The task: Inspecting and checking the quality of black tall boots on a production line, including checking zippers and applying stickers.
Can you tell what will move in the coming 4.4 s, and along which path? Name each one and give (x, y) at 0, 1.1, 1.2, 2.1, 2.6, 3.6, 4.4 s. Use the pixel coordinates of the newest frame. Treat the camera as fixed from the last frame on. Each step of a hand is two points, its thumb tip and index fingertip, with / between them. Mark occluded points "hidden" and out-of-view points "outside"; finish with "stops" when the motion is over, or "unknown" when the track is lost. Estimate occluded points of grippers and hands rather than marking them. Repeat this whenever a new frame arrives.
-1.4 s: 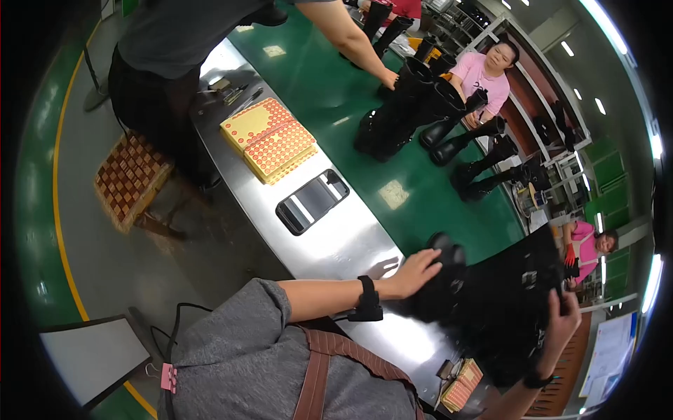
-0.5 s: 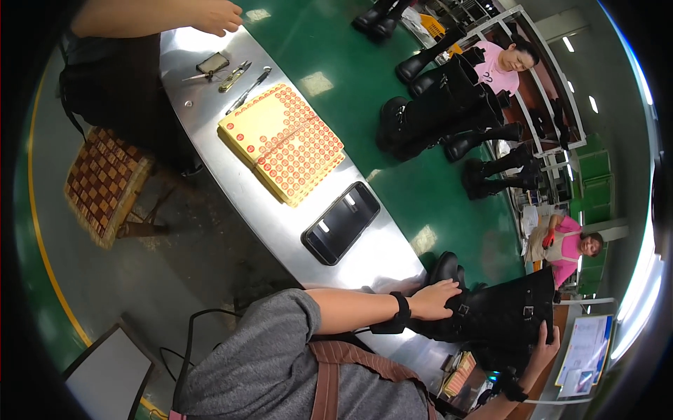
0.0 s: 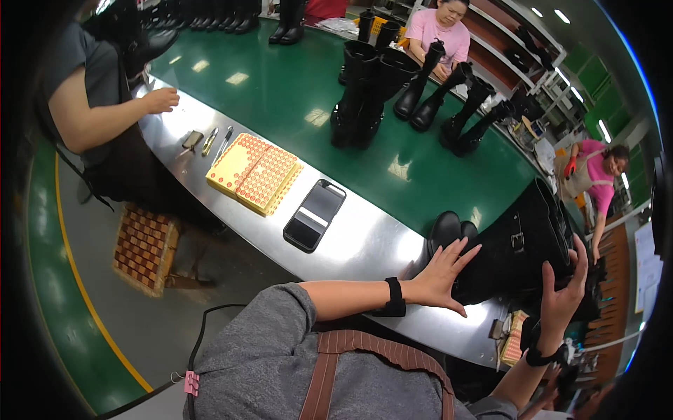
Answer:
tall black quilted boot: (503, 255) (419, 209) (417, 214) (521, 273) (489, 268) (475, 218) (473, 276)
tall black quilted boot: (563, 262) (526, 294) (525, 297) (541, 310) stops
left hand: (462, 311)/(476, 245) (428, 264)/(428, 247) (425, 270)/(425, 251) (536, 246)/(547, 226) (533, 232)/(520, 226) (524, 224)/(518, 220) (467, 375)/(463, 368)
right hand: (552, 261)/(579, 236) (484, 315)/(485, 308) (481, 320)/(483, 312) (530, 247)/(527, 239) (527, 229)/(510, 238) (451, 269)/(448, 277) (490, 260)/(481, 244)

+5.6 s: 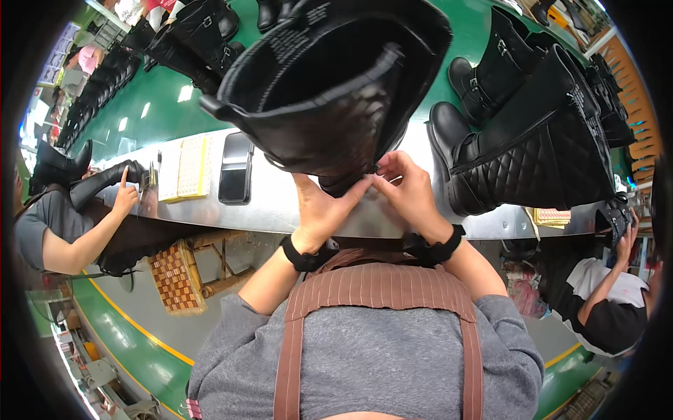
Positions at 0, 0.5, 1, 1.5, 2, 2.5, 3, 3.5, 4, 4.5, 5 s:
tall black quilted boot: (331, 105) (341, 98) (228, 187) (234, 156) (318, 230) (266, 112) (258, 115) stops
tall black quilted boot: (526, 152) (526, 152) (526, 152) (526, 152) (526, 152) (526, 152) (514, 143) (523, 169) (462, 226) (382, 223) (501, 165)
left hand: (367, 181)/(303, 139) (364, 195)/(340, 157) (365, 200)/(356, 175) (348, 189)/(332, 164) (340, 176)/(328, 154) (319, 180)/(301, 167) (323, 207)/(298, 220) (401, 135)/(443, 144) (377, 117)/(420, 127) (390, 124)/(426, 142) (400, 121)/(435, 133)
right hand: (371, 178)/(383, 168) (370, 163)/(381, 182) (273, 297)/(284, 276) (399, 95)/(391, 86) (372, 90)/(371, 87) (442, 231)/(459, 225) (472, 181)/(487, 165) (461, 187)/(476, 168) (418, 187)/(437, 157) (408, 206)/(423, 162) (436, 184)/(441, 168)

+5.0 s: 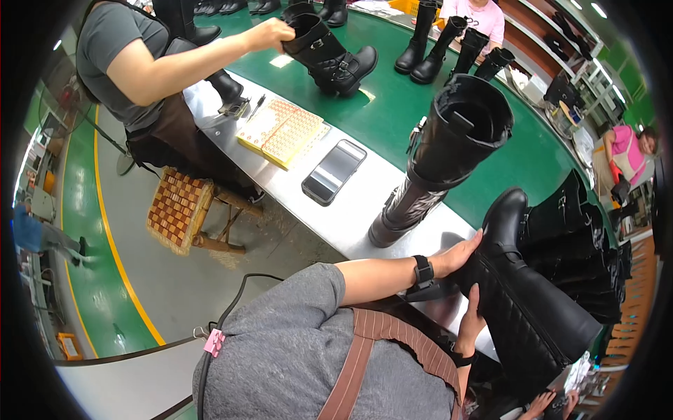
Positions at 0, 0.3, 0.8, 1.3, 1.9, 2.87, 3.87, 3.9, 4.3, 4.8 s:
tall black quilted boot: (526, 299) (525, 300) (526, 301) (524, 301) (522, 301) (518, 317) (526, 311) (525, 312) (511, 294) (537, 281)
left hand: (479, 229)/(491, 252) (483, 231)/(491, 246) (484, 234)/(494, 247) (484, 237)/(489, 246) (484, 236)/(488, 248) (475, 234)/(483, 247) (475, 231)/(491, 255) (474, 231)/(491, 259) (468, 224)/(484, 241) (429, 254)/(425, 223)
right hand: (473, 290)/(481, 280) (476, 293)/(487, 284) (479, 295)/(491, 286) (480, 296)/(486, 287) (478, 298)/(482, 290) (469, 295)/(478, 285) (482, 295)/(493, 283) (479, 293)/(490, 282) (457, 286)/(475, 270) (473, 296)/(481, 291)

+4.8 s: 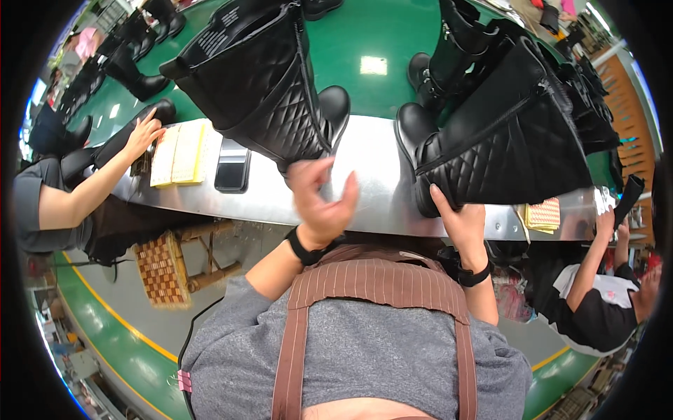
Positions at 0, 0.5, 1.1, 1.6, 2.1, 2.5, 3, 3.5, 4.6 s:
tall black quilted boot: (268, 94) (308, 95) (318, 13) (324, 64) (398, 122) (369, 208) (387, 197) (341, 82) (345, 57)
tall black quilted boot: (500, 142) (444, 102) (332, 134) (404, 123) (470, 105) (440, 204) (496, 219) (450, 87) (438, 58)
left hand: (354, 177)/(323, 153) (359, 178)/(342, 152) (317, 162)/(334, 139) (347, 193)/(356, 154) (348, 161)/(342, 156) (350, 143)/(347, 114) (344, 161)/(379, 149) (312, 156)/(362, 144) (317, 162)/(349, 146)
right hand: (438, 190)/(446, 181) (387, 190)/(415, 158) (387, 245)/(389, 200) (408, 204)/(414, 190) (420, 169)/(422, 155) (436, 138)/(458, 111) (448, 160)/(418, 152) (486, 181)/(451, 158) (468, 177)/(441, 151)

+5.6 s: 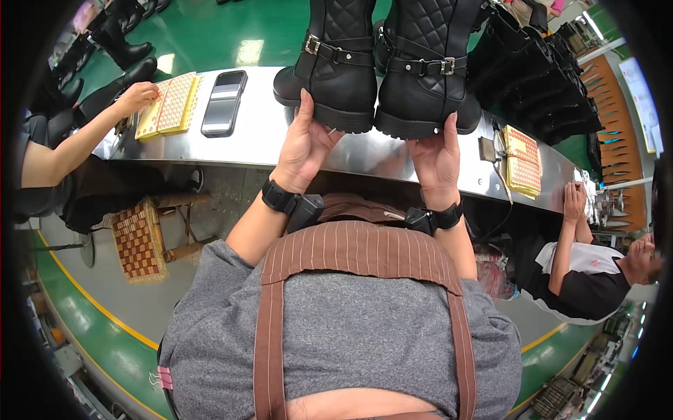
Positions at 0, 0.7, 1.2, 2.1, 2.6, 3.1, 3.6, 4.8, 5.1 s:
tall black quilted boot: (334, 58) (334, 21) (341, 36) outside outside (341, 57) (366, 54) (333, 25) outside
tall black quilted boot: (426, 63) (459, 10) (468, 58) stops
left hand: (302, 93)/(324, 85) (307, 108)/(315, 94) (304, 108)/(337, 107) (284, 128)/(302, 133) (280, 138)/(298, 142) (308, 113)/(337, 113) (317, 107)/(351, 111) (307, 107)/(334, 110) (303, 121)/(320, 119)
right hand: (456, 116)/(432, 101) (446, 128)/(428, 112) (423, 128)/(432, 109) (523, 154)/(524, 150) (521, 155)/(520, 151) (523, 154)/(521, 155) (524, 155)/(524, 155) (530, 146)/(526, 152) (530, 149)/(526, 150)

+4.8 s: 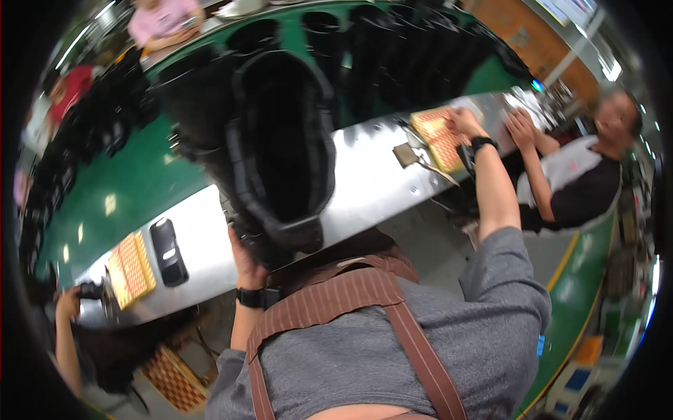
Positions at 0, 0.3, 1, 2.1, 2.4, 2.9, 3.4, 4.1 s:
tall black quilted boot: (205, 136) (170, 116) hidden (253, 146) (246, 162) (285, 197) outside (218, 26)
tall black quilted boot: (282, 157) (282, 157) (282, 157) (282, 157) (282, 157) (332, 238) outside (242, 20)
round red sticker: hidden hidden hidden (202, 60) (271, 70) (420, 57) hidden hidden
right hand: (448, 111)/(449, 119) (450, 114)/(447, 117) (448, 108)/(450, 107) (219, 52)/(211, 38) (315, 288)/(220, 38) (279, 255)/(277, 162) unknown

